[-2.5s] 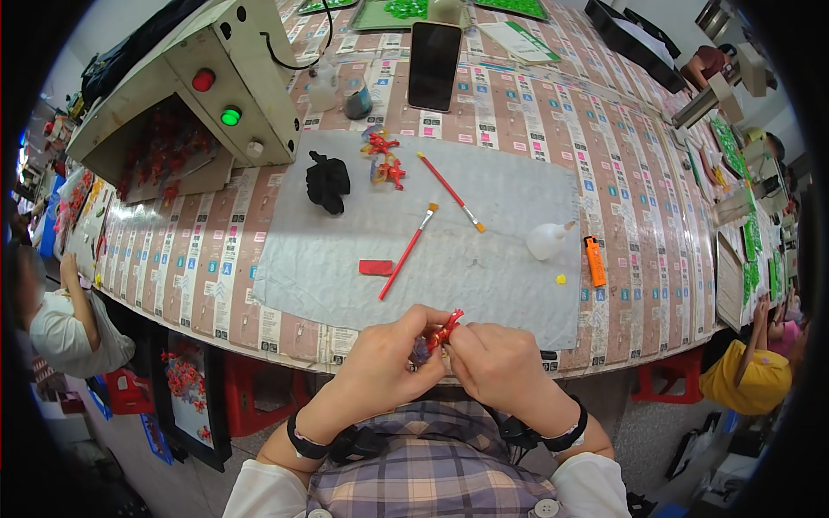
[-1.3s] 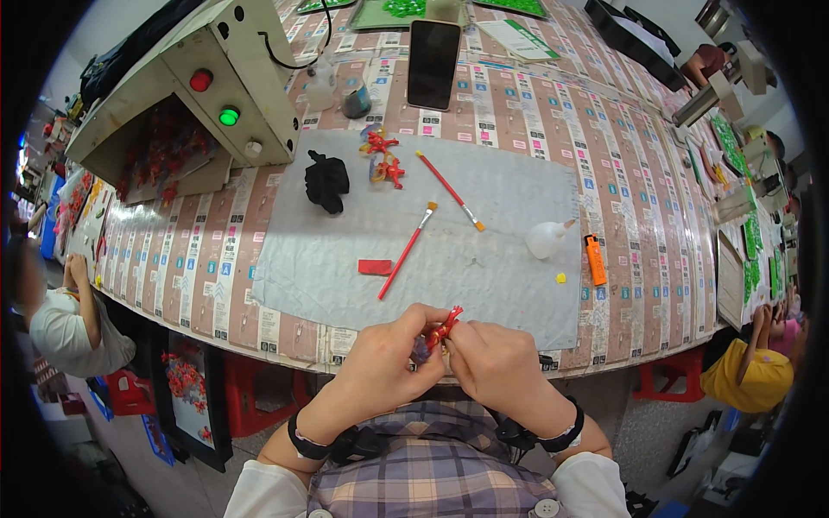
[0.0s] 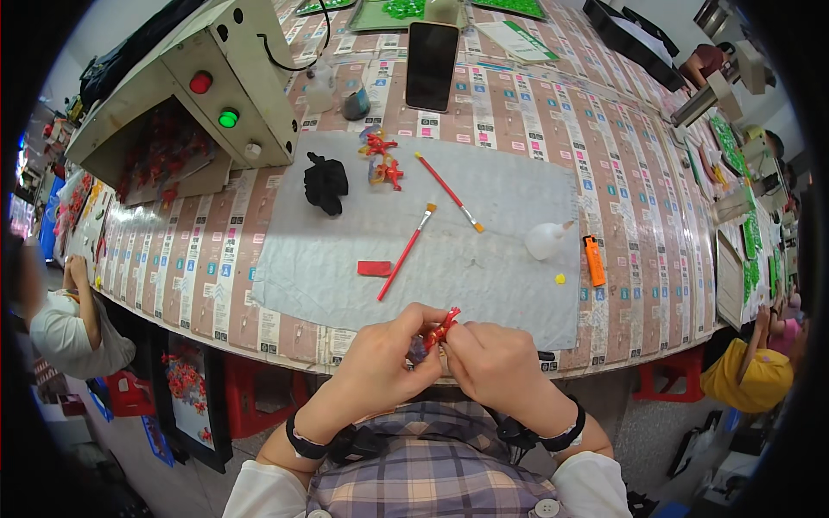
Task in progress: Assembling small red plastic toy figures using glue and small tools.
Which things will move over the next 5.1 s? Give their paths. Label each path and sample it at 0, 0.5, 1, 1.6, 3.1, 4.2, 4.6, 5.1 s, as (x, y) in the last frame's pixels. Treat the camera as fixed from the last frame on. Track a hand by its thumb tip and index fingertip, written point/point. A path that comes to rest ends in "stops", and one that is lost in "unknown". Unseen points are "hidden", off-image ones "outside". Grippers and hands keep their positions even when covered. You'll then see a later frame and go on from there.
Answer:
red toy figure with translucent base: (437, 334) (438, 332) (435, 333) (433, 333) (434, 328) (382, 325) (401, 328) (415, 332)
red paintbrush with wide bristles: (405, 253) (405, 253) (405, 253) (405, 253) (405, 253) (413, 251) (459, 338) (498, 348)
black craft knife: hidden hidden (541, 356) (541, 357) hidden (474, 303) stops
left hand: (443, 352)/(439, 318) (443, 351)/(439, 316) (440, 351)/(439, 316) (439, 350)/(436, 316) (434, 344)/(433, 311) (390, 352)/(386, 288) (411, 354)/(407, 294) (422, 359)/(420, 298)
right hand: (448, 351)/(459, 343) (446, 348)/(458, 342) (446, 349)/(457, 342) (445, 349)/(455, 343) (448, 344)/(459, 339) (447, 240)/(443, 234) (434, 337)/(434, 327) (451, 352)/(450, 348)

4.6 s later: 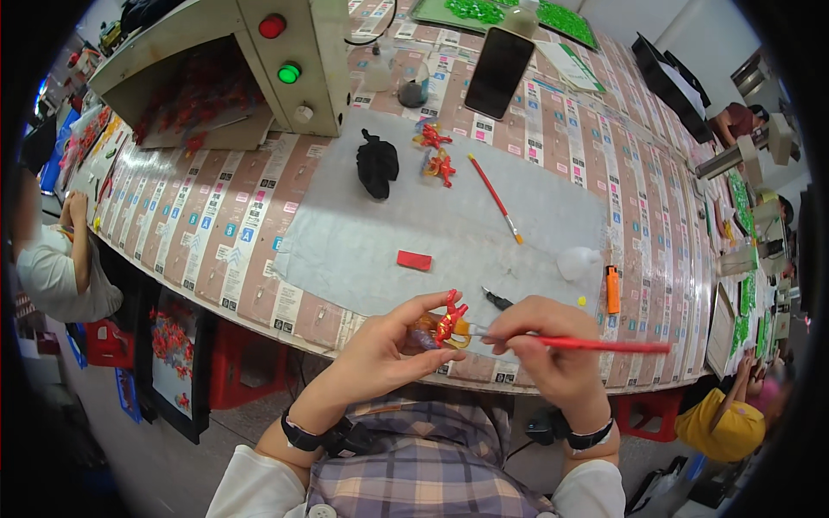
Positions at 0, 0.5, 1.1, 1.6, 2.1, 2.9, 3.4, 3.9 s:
red toy figure with translucent base: (443, 326) (456, 332) (456, 333) (457, 332) (455, 337) (460, 343) (469, 355) (461, 348)
red paintbrush with wide bristles: (565, 343) (581, 355) (604, 352) (601, 366) (532, 354) (520, 362) (523, 368) (562, 369)
left hand: (451, 354)/(453, 293) (460, 360)/(465, 298) (464, 365)/(464, 297) (463, 367)/(464, 294) (449, 355)/(448, 288) (464, 375)/(470, 298) (469, 404)/(478, 300) (461, 387)/(470, 298)
right hand: (490, 340)/(492, 330) (502, 356)/(502, 352) (520, 351)/(520, 351) (512, 351)/(513, 341) (467, 365)/(488, 337) (481, 355)/(485, 334) (483, 358)/(489, 343) (522, 349)/(524, 332)

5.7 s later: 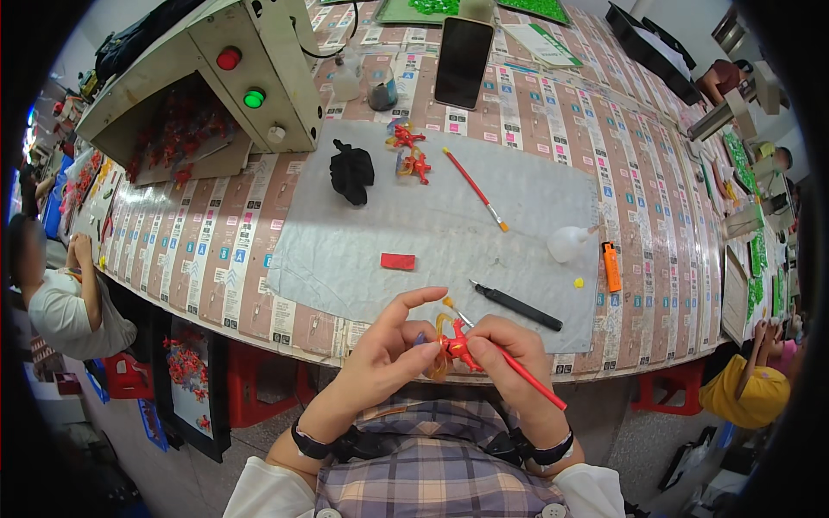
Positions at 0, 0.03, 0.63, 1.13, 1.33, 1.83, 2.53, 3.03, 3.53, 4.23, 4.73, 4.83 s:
red toy figure with translucent base: (452, 348) (452, 348) (454, 349) (447, 338) (443, 331) (437, 327) (458, 336) (449, 337) stops
red paintbrush with wide bristles: (504, 354) (504, 354) (508, 346) (459, 267) stops
white plastic glue bottle: (569, 243) (569, 243) (569, 243) (569, 243) (569, 243) (574, 250) (516, 329) (564, 322) (553, 336) stops
left hand: (439, 348)/(441, 293) (440, 349)/(443, 294) (442, 352)/(451, 294) (430, 344)/(439, 291) (431, 342)/(434, 289) (435, 346)/(441, 285) (458, 359)/(463, 302) (453, 372)/(456, 305) stops
right hand: (469, 342)/(463, 345) (469, 342)/(463, 346) (474, 335)/(465, 353) (496, 281)/(491, 268) (571, 263)/(585, 245) (555, 258)/(566, 242) (514, 361)/(515, 317) (586, 337)/(575, 300) (571, 350)/(564, 318) (559, 347)/(559, 317) stops

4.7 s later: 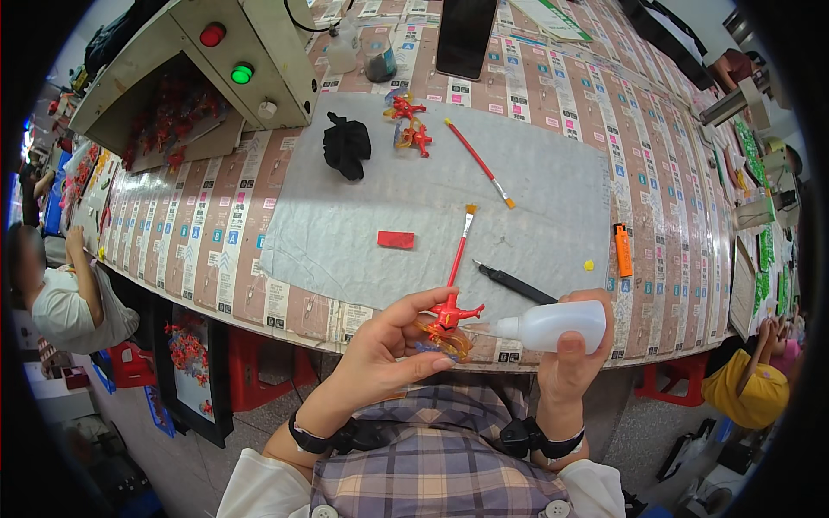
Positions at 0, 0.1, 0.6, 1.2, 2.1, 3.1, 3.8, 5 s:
red toy figure with translucent base: (447, 322) (447, 322) (447, 323) (447, 324) (450, 329) (441, 330) (443, 339) (441, 324)
white plastic glue bottle: (557, 326) (557, 326) (557, 326) (557, 326) (587, 264) (558, 252) stops
left hand: (450, 364)/(451, 289) (450, 364)/(451, 289) (451, 363)/(451, 288) (453, 361)/(450, 290) (452, 361)/(452, 289) (418, 328)/(454, 293) (441, 352)/(455, 288) (437, 336)/(437, 328)
right hand: (568, 337)/(568, 303) (567, 337)/(568, 303) (568, 335)/(566, 305) (569, 331)/(566, 307) (571, 276)/(587, 250) (543, 257)/(562, 239) (453, 344)/(453, 350) (450, 331)/(455, 340)

